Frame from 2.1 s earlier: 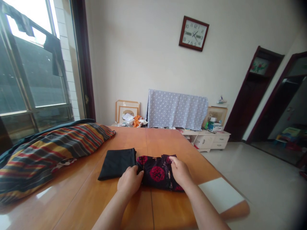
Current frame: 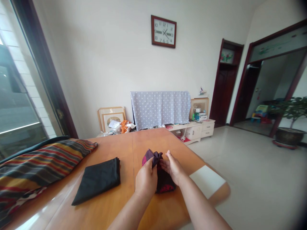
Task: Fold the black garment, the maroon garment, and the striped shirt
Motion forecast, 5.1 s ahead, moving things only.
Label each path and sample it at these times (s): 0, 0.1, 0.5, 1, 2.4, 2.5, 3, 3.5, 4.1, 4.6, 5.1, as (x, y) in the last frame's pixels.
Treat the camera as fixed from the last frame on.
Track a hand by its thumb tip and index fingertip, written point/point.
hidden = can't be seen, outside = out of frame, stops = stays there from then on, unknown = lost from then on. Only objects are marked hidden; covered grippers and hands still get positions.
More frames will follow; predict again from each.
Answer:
left hand: (155, 166)/(157, 159) (159, 169)/(161, 159) (172, 186)/(173, 175) (179, 192)/(174, 174) (147, 177)/(154, 172) (145, 178)/(152, 172) (145, 185)/(149, 178) (144, 183)/(148, 180) (146, 177)/(148, 177) (157, 179)/(160, 167) (157, 185)/(163, 174)
right hand: (170, 152)/(164, 154) (171, 151)/(161, 154) (163, 157)/(163, 154) (160, 153)/(157, 149) (158, 201)/(153, 169) (161, 200)/(152, 171) (155, 191)/(153, 169) (158, 181)/(155, 171) (157, 183)/(154, 172) (160, 183)/(155, 172) (158, 160)/(157, 156)

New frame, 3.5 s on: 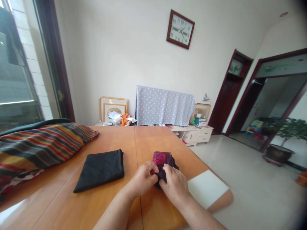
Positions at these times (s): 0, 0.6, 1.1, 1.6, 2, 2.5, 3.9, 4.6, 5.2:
maroon floral garment: (164, 169) (164, 170) (165, 169) (165, 171) (166, 170) (165, 169) (166, 175) (168, 174) (162, 174)
left hand: (153, 179)/(157, 176) (155, 173)/(156, 174) (166, 176)/(169, 165) (165, 182)/(171, 172) (169, 184)/(176, 180) (172, 196)/(176, 177) (150, 161)/(148, 153) (163, 173)/(159, 162) (142, 160)/(143, 160)
right hand: (165, 179)/(162, 168) (165, 181)/(162, 169) (170, 181)/(164, 169) (165, 157)/(164, 153) (166, 159)/(166, 155) (173, 169)/(176, 162) (187, 160)/(184, 168) (180, 159)/(181, 168) (173, 156)/(170, 157)

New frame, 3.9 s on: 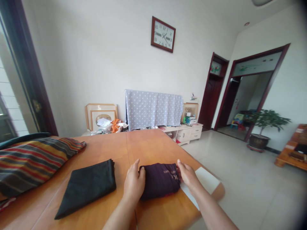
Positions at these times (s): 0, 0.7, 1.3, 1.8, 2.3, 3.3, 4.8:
maroon floral garment: (160, 180) (162, 179) (156, 181) (157, 183) (155, 184) (157, 186) (159, 190)
left hand: (143, 168)/(140, 160) (157, 179)/(152, 168) (134, 169)/(136, 168) (136, 190)/(138, 189) (140, 190)/(142, 188) (138, 193)/(141, 192) (142, 169)/(143, 189)
right hand: (179, 161)/(177, 170) (172, 161)/(175, 170) (165, 160)/(162, 161) (144, 166)/(149, 172) (150, 162)/(155, 169) (150, 183)/(143, 168) (151, 189)/(142, 181)

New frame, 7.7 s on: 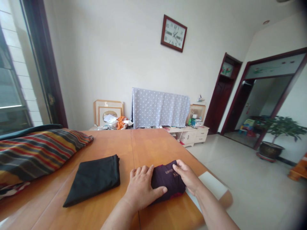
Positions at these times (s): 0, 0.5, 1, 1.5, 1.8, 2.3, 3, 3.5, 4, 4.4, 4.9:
maroon floral garment: (164, 183) (163, 184) (160, 185) (161, 189) (162, 190) (164, 192) (170, 190) (167, 178) (164, 173) (166, 152) (167, 163)
left hand: (166, 188)/(156, 168) (167, 192)/(153, 171) (167, 200)/(152, 170) (159, 178)/(149, 166) (143, 161)/(142, 157) (160, 197)/(154, 178) (150, 207)/(155, 179) (152, 193)/(155, 172) (151, 182)/(155, 168) (156, 165)/(160, 154) (153, 169)/(153, 158)
right hand: (175, 165)/(172, 167) (175, 166)/(176, 169) (158, 177)/(158, 167) (158, 178)/(159, 167) (158, 178)/(159, 168) (165, 176)/(163, 166) (173, 201)/(165, 182) (163, 188)/(155, 172) (165, 181)/(156, 163) (169, 161)/(162, 152) (169, 177)/(163, 161)

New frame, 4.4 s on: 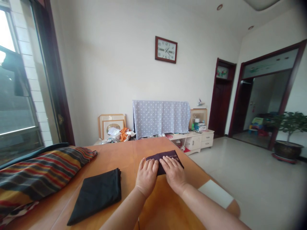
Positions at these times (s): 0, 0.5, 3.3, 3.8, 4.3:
maroon floral garment: (163, 163) (165, 175) (160, 143) stops
left hand: (155, 176)/(159, 164) (153, 181)/(153, 169) unknown
right hand: (169, 171)/(161, 163) (171, 189)/(163, 172) (159, 144)/(157, 140) (154, 143)/(154, 140) (149, 158)/(150, 153)

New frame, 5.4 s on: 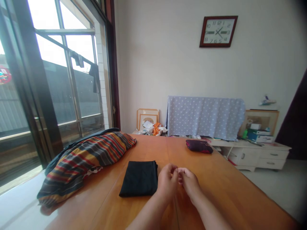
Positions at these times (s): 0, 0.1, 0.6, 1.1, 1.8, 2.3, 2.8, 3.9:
folded black garment: (140, 178) (140, 178) (140, 178) (140, 178) (139, 177) (142, 178) (146, 186) (146, 195)
left hand: (177, 171)/(178, 171) (173, 167)/(174, 167) (150, 156)/(149, 155) (137, 164)/(136, 162) (135, 168)/(129, 171) (134, 180)/(131, 179) (134, 193)/(130, 186) (133, 185)/(132, 178)
right hand: (179, 171)/(177, 173) (179, 171)/(177, 173) (180, 172)/(177, 176) (176, 174)/(174, 178) (175, 177)/(173, 182) (172, 180)/(171, 186) (169, 181)/(169, 186) (153, 184)/(159, 169)

